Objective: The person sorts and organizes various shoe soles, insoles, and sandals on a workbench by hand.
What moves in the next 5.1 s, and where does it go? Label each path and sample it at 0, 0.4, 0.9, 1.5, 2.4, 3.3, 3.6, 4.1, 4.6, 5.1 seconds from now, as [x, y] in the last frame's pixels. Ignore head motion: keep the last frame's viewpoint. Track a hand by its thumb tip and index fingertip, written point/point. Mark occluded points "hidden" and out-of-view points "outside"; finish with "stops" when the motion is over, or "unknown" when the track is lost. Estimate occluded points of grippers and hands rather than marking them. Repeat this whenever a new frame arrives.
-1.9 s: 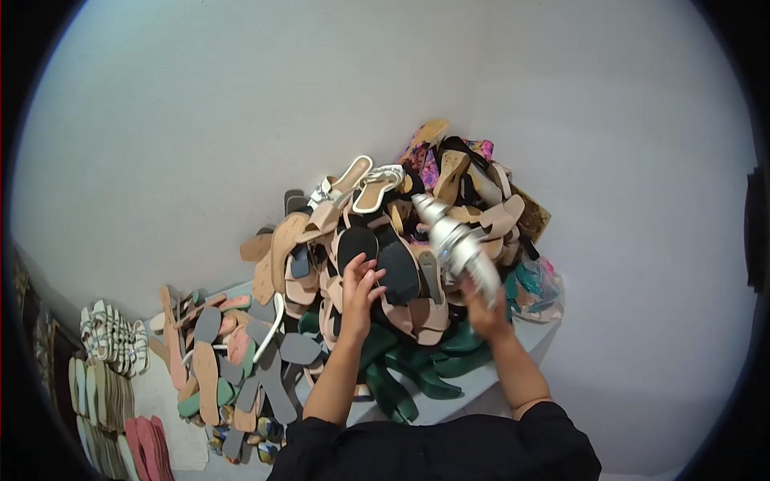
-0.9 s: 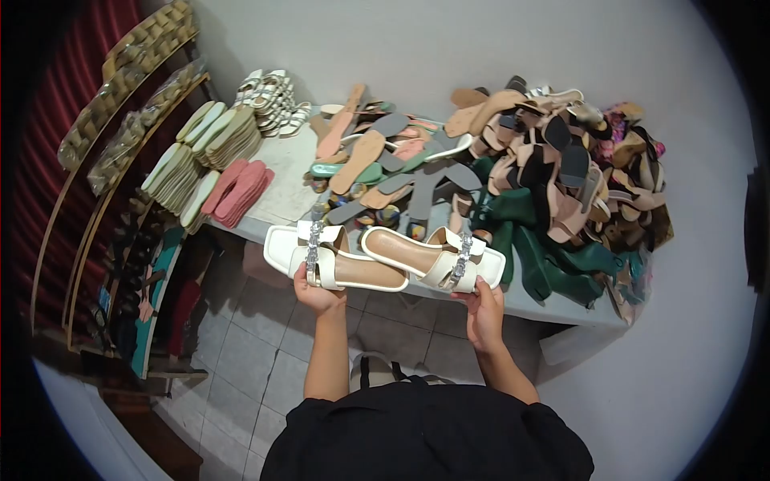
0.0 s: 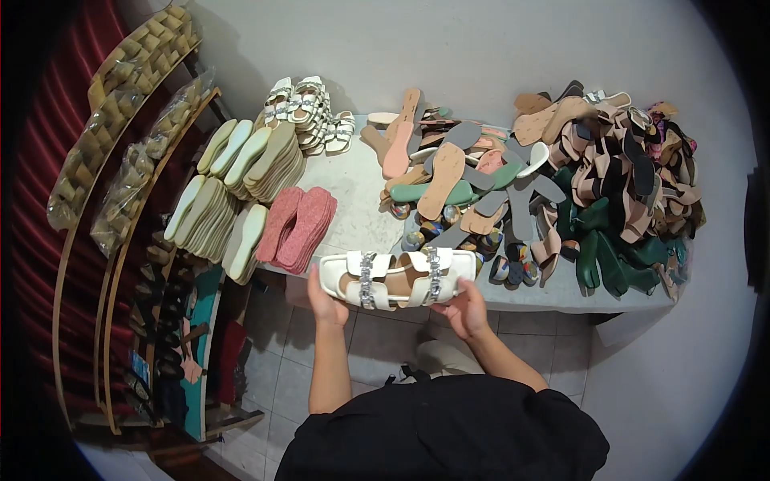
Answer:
white sandal with jeweled strap: [373, 280] [369, 216] [344, 165] [338, 130] stops
white sandal with jeweled strap: [431, 277] [419, 208] [380, 141] [339, 113] stops
left hand: [311, 264]/[334, 250] [314, 210]/[330, 200] [328, 170]/[326, 168] [320, 147]/[320, 146] [367, 162]/[371, 159] [504, 210]/[502, 205] [564, 243]/[562, 237] [596, 183]/[595, 174] [600, 119]/[596, 112] [611, 96]/[613, 87]
right hand: [464, 276]/[447, 268] [452, 203]/[454, 190] [399, 140]/[405, 139] [342, 133]/[352, 125] [456, 208]/[463, 203] [573, 260]/[578, 253] [620, 303]/[624, 298] [652, 228]/[652, 222] [667, 150]/[667, 146] [642, 115]/[645, 118]

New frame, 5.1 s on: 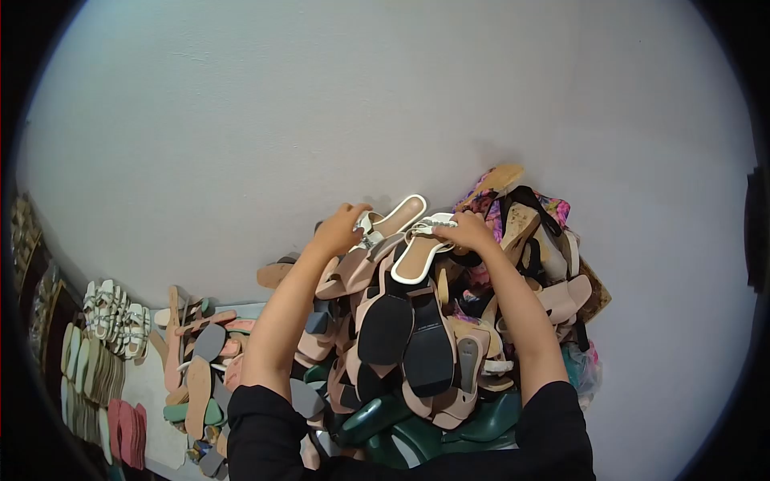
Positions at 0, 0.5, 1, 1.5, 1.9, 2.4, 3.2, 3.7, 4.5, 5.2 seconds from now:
white sandal with jeweled strap: [390, 221] [392, 220] [355, 149] [357, 437] outside outside hidden [140, 476] [132, 337] [129, 334]
white sandal with jeweled strap: [423, 247] [474, 215] [581, 331] outside outside outside hidden [119, 452] [131, 316] [131, 313]
left hand: [362, 233]/[366, 212] [360, 240]/[371, 227] [338, 197]/[339, 185] [310, 468]/[312, 462] outside outside unknown
right hand: [435, 232]/[451, 223] [510, 197]/[521, 205] [615, 330]/[629, 333] outside/[543, 477] outside outside unknown

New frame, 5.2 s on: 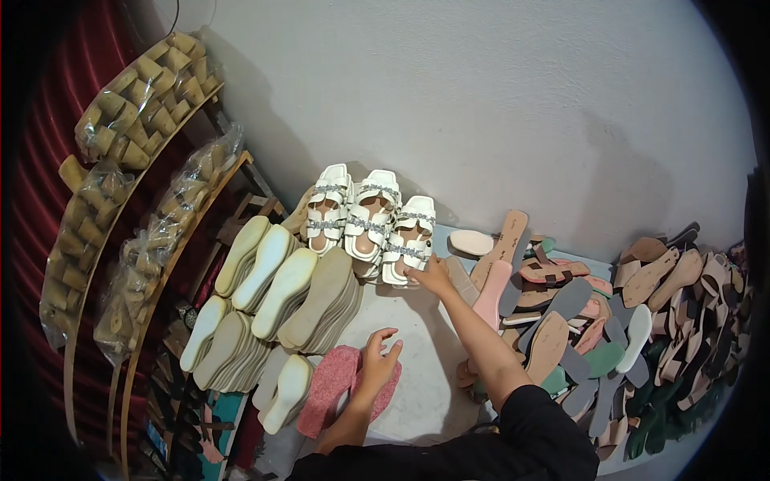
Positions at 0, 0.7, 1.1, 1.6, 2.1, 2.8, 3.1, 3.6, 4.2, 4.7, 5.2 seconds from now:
gray insole with tan underside: [545, 351] [545, 351] [545, 351] [545, 351] [545, 351] [545, 351] [540, 356] [517, 350] [502, 376] [497, 407] [434, 404]
gray insole with tan underside: [606, 400] [606, 400] [606, 400] [606, 400] [606, 400] [608, 391] [630, 384] [643, 374] [610, 377] stops
left hand: [400, 344]/[394, 331] [371, 410]/[383, 416] [389, 450]/[388, 442] [470, 460]/[470, 450] [558, 450]/[564, 424] [533, 406]/[522, 380] [531, 403]/[522, 384] [515, 397]/[504, 381] [504, 412]/[508, 401] [487, 444]/[485, 437] [415, 431]/[418, 424]
right hand: [405, 273]/[431, 255] [513, 394]/[511, 388] [518, 468]/[533, 457] [560, 474]/[572, 463] [598, 446]/[617, 427] [595, 425]/[606, 411] [633, 414]/[641, 400] [660, 400]/[661, 391] [589, 445]/[601, 420] [564, 458]/[570, 439] [520, 440]/[528, 419]

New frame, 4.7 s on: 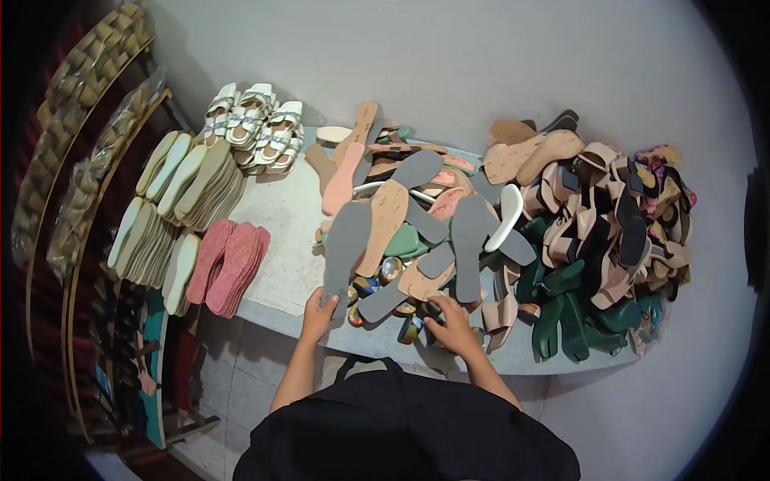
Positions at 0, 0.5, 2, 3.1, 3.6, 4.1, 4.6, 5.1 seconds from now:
gray insole with tan underside: [344, 259] [298, 268] [276, 273] hidden hidden hidden hidden hidden
gray insole with tan underside: [383, 226] [379, 228] [311, 265] [280, 274] [280, 272] [277, 272] [270, 276] hidden
gray insole with tan underside: [469, 244] [469, 244] [469, 244] [469, 244] [469, 244] [472, 237] [381, 230] [279, 263]
left hand: [337, 297]/[336, 290] [281, 295]/[285, 290] [282, 301]/[270, 283] [292, 287]/[264, 269] [292, 287]/[265, 269] [287, 300]/[269, 280] [314, 283]/[302, 262] [286, 287]/[265, 268]
right hand: [427, 322]/[431, 300] [367, 290]/[374, 269] [311, 301]/[317, 290] [317, 318]/[322, 306] [356, 302]/[361, 288] [457, 282]/[481, 275] [369, 294]/[380, 280] [311, 322]/[313, 304]

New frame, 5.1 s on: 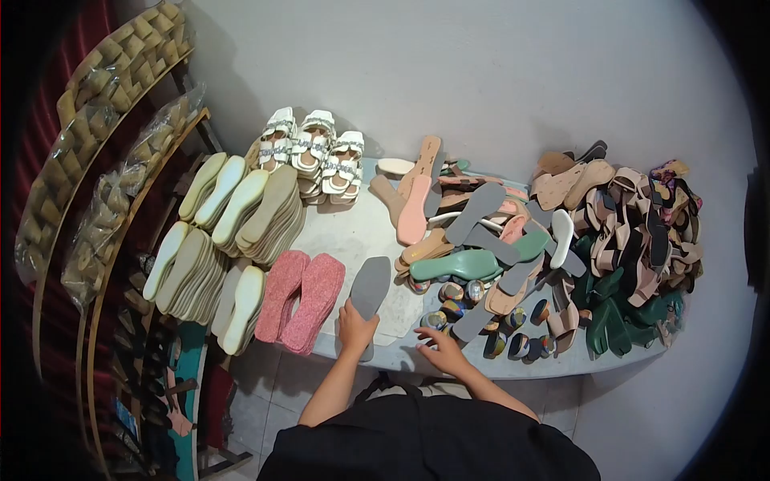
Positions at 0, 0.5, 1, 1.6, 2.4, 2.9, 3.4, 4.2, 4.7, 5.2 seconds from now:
gray insole with tan underside: [367, 295] [364, 299] [352, 305] [354, 302] [353, 312] [353, 312] [353, 312] hidden hidden hidden
gray insole with tan underside: [472, 322] [472, 322] [472, 322] [474, 319] [468, 289] [430, 278] [423, 280] [353, 303] stops
gray insole with tan underside: [517, 275] [517, 275] [517, 275] [517, 275] [517, 275] [525, 274] [554, 280] [453, 268] [395, 315] [389, 313]
left hand: [377, 317]/[350, 300] [374, 317]/[347, 305] [358, 324]/[338, 308] [359, 322]/[340, 306] [450, 293]/[466, 292] [444, 321]/[425, 305] [438, 325]/[421, 299] [360, 337]/[338, 319] [357, 335]/[334, 313] [356, 333]/[334, 312]
right hand: [418, 348]/[416, 331] [439, 346]/[438, 333] [421, 342]/[419, 330] [452, 339]/[455, 311] [470, 349]/[459, 338] [509, 288]/[533, 269] [551, 305]/[561, 280] [456, 329]/[464, 299] [401, 364]/[410, 340] [383, 365]/[394, 327]

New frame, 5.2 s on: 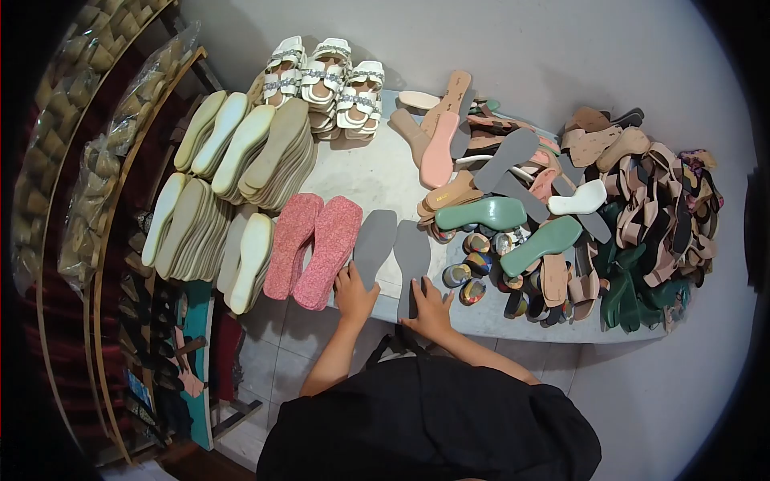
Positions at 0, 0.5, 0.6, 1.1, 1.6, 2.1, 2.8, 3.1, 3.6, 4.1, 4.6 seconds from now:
left hand: [374, 286]/[350, 262] [374, 287]/[349, 266] [374, 287]/[349, 267] [402, 298]/[394, 278] [407, 292]/[404, 271] [403, 290]/[404, 272] [387, 298]/[399, 281] [434, 289]/[439, 273] [489, 282]/[490, 263] [379, 306]/[350, 294] [367, 306]/[337, 289]
right hand: [402, 322]/[416, 281] [397, 325]/[407, 286] [397, 325]/[409, 286] [403, 327]/[414, 289] [410, 326]/[419, 298] [406, 323]/[414, 295] [412, 322]/[409, 298] [485, 289]/[489, 269] [547, 291]/[566, 264] [519, 272]/[529, 246] [509, 276]/[516, 252]

